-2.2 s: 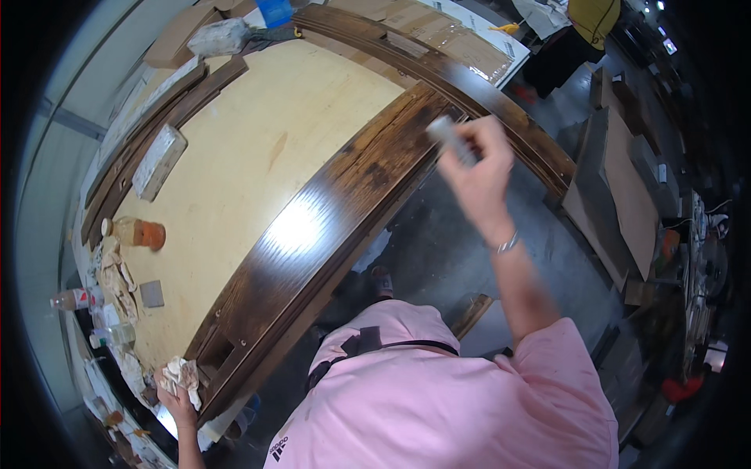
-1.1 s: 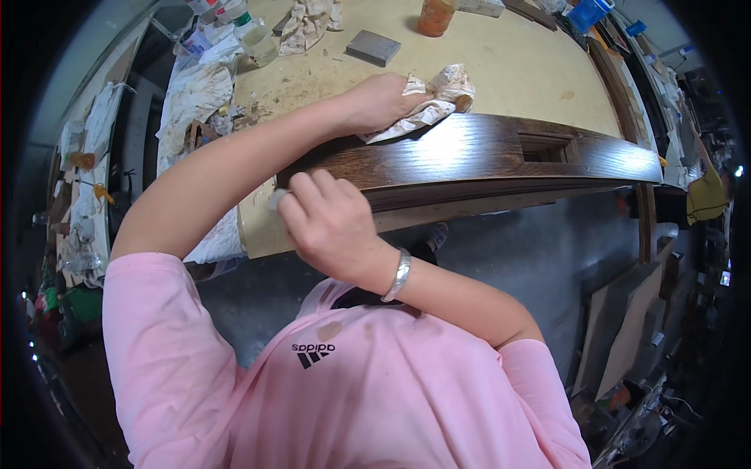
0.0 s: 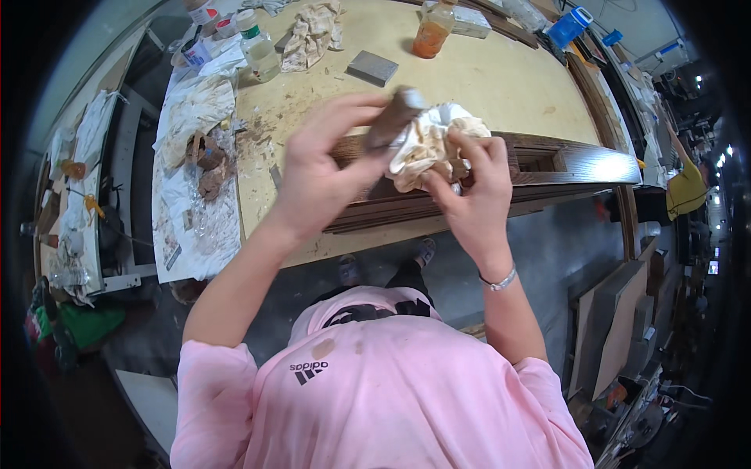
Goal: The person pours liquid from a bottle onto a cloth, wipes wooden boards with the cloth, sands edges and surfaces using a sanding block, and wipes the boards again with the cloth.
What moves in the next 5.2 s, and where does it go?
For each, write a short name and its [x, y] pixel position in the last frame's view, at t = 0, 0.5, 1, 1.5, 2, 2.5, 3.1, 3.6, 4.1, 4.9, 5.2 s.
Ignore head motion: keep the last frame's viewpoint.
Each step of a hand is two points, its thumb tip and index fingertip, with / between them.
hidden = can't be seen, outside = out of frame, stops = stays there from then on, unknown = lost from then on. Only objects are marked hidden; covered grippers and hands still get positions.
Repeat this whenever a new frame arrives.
stained white wiping cloth: [432, 143] [469, 139] [549, 131] [539, 116] [541, 116] [541, 116] [560, 167] [544, 192] [411, 110] [460, 175] [239, 220]
thin worn gray sanding block: [394, 120] [279, 189] [295, 200] [306, 234] [338, 220] [473, 214] [509, 177] [519, 155] [492, 184] [415, 109] [355, 131]
left hand: [389, 160]/[383, 120] [274, 214]/[269, 175] [281, 223]/[279, 213] [335, 241]/[307, 231] [353, 225]/[334, 213] [481, 224]/[474, 211] [523, 190]/[513, 171] [541, 211]/[511, 157] [410, 109]/[403, 104] [446, 126]/[428, 111] [239, 205]/[219, 206]
right hand: [429, 176]/[449, 140] [461, 141]/[450, 124] [518, 120]/[536, 129] [516, 149]/[519, 138] [516, 147]/[524, 139] [514, 147]/[523, 138] [549, 177]/[529, 155] [561, 178]/[548, 153] [509, 202]/[519, 183] [509, 177]/[511, 141] [489, 187]/[489, 161]

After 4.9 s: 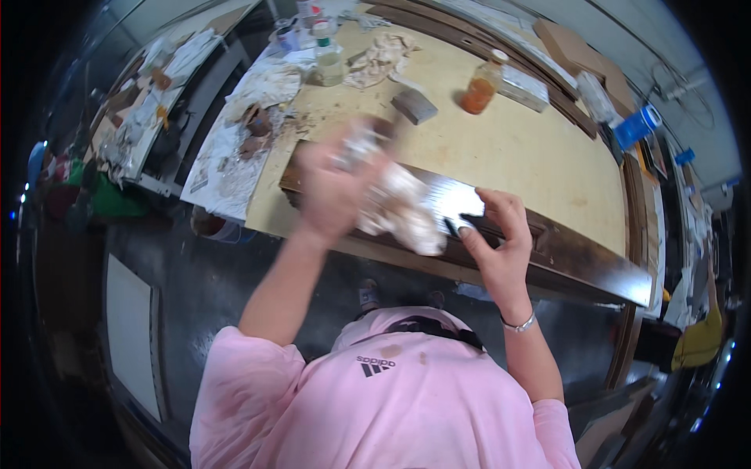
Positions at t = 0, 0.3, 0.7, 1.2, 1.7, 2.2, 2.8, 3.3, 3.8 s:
stained white wiping cloth: [393, 199] [257, 183] [388, 189] [523, 220] [598, 235] [594, 237] [610, 247] [592, 228] [592, 226]
thin worn gray sanding block: [378, 135] [331, 140] [281, 148] [281, 148] [281, 148] [281, 148] hidden hidden hidden
left hand: [392, 153]/[383, 138] [262, 172]/[248, 167] [387, 166]/[388, 142] [411, 171]/[389, 172] [417, 169]/[393, 171] [381, 133]/[379, 125] [306, 155]/[299, 159] [261, 168]/[254, 164] [239, 116]/[223, 105]
right hand: [464, 229]/[478, 194] [450, 236]/[455, 209] [424, 235]/[443, 173] [521, 235]/[522, 207] [603, 236]/[602, 232] [602, 241]/[601, 227] [615, 252]/[618, 238] [591, 230]/[591, 224] [584, 227]/[585, 220]

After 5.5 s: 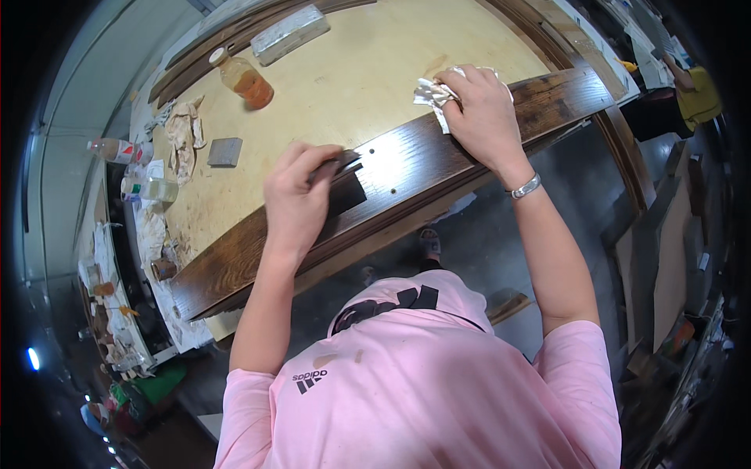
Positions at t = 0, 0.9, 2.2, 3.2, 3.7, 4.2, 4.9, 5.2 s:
stained white wiping cloth: [444, 94] [441, 97] [455, 93] [443, 91] [442, 102] [443, 107] stops
small flat gray scraper blade: [338, 164] [264, 217] [188, 277] [344, 167] [359, 166] [353, 168] [352, 200] [353, 206]
left hand: [333, 167]/[339, 155] [257, 226]/[257, 213] [187, 284]/[184, 277] [330, 175]/[331, 164] [349, 176]/[349, 165] [339, 181]/[339, 170] [347, 218]/[348, 205] [338, 216]/[341, 207]
right hand: [451, 97]/[442, 82] [454, 99]/[442, 82] [460, 90]/[452, 76] [453, 95]/[446, 82] [447, 118]/[429, 97] [443, 135]/[426, 112] [445, 132]/[423, 112] [439, 135]/[424, 116]

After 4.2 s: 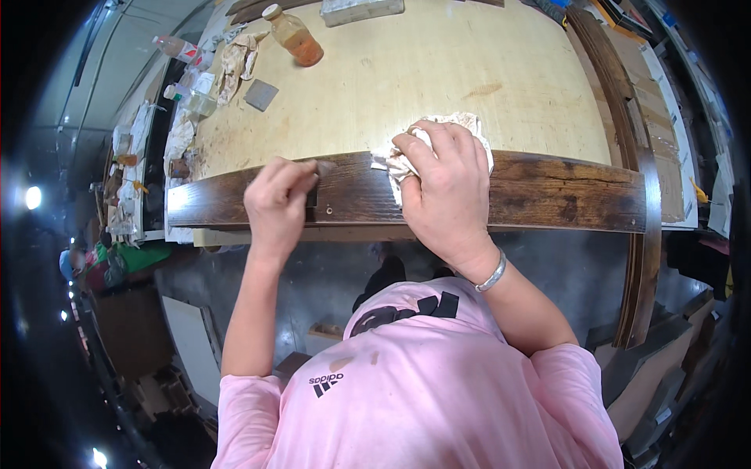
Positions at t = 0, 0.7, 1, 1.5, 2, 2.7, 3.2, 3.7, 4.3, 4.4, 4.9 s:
stained white wiping cloth: [428, 147] [421, 153] [422, 152] [422, 150] [414, 148] [658, 189] [616, 182] [459, 175] [216, 170] [233, 171] [306, 159]
small flat gray scraper blade: [324, 169] [309, 197] [306, 203] [309, 203] [294, 183] [305, 173] [326, 167] [168, 231] hidden hidden hidden
left hand: [307, 176]/[309, 167] [299, 210]/[302, 201] [291, 206]/[292, 201] [294, 208]/[297, 201] [283, 185]/[282, 183] [292, 166]/[295, 163] [309, 168]/[311, 158] [162, 231]/[161, 227] [180, 178]/[181, 165] [210, 173]/[214, 154] [209, 169]/[213, 153]
right hand: [415, 174]/[406, 146] [415, 174]/[399, 145] [409, 174]/[401, 149] [407, 175]/[400, 148] [394, 180]/[390, 154] [666, 207]/[675, 180] [608, 215]/[605, 180] [440, 205]/[430, 174] [200, 197]/[182, 173] [214, 204]/[212, 186] [283, 170]/[282, 161]

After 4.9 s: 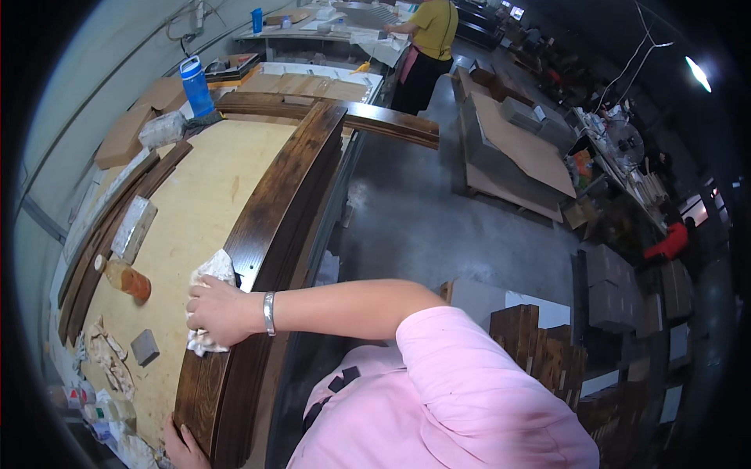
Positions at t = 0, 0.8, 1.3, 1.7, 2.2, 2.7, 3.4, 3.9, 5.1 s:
stained white wiping cloth: [211, 300] [240, 225] [267, 174] [283, 145] [286, 143] [297, 147] [341, 118] [329, 101] [121, 335]
left hand: [179, 429]/[167, 419] [182, 446]/[171, 444] [175, 438]/[165, 434] unknown
right hand: [209, 325]/[202, 322] [244, 230]/[244, 231] [266, 191]/[259, 191] [283, 158]/[278, 157] [292, 152]/[281, 144] [311, 145]/[300, 141] [341, 117]/[340, 114] [329, 117]/[335, 113] [124, 263]/[129, 249]

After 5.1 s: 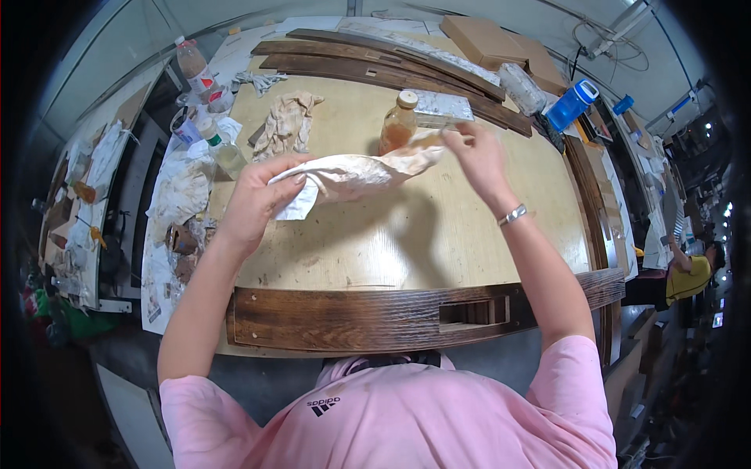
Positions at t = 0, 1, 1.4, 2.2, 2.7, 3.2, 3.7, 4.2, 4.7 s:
stained white wiping cloth: [358, 174] [332, 217] [345, 220] [324, 208] [282, 200] [215, 294] [316, 336] [320, 325] [249, 345]
bottle of orange liquid: [399, 124] [399, 124] [392, 129] [396, 144] [378, 126] [369, 125] stops
left hand: [303, 178]/[315, 168] [327, 207]/[334, 195] [338, 209]/[345, 209] [306, 171]/[325, 165] [247, 183]/[262, 165] [224, 337]/[201, 295] [319, 327]/[312, 309] [330, 302]/[318, 291] [293, 315]/[288, 309]
right hand: [436, 144]/[445, 139] [390, 154]/[389, 151] [381, 138]/[399, 113] [403, 148]/[385, 131] [370, 138]/[383, 106] [420, 206]/[409, 164] [481, 333]/[472, 278] [475, 328]/[470, 279] [472, 327]/[467, 280]

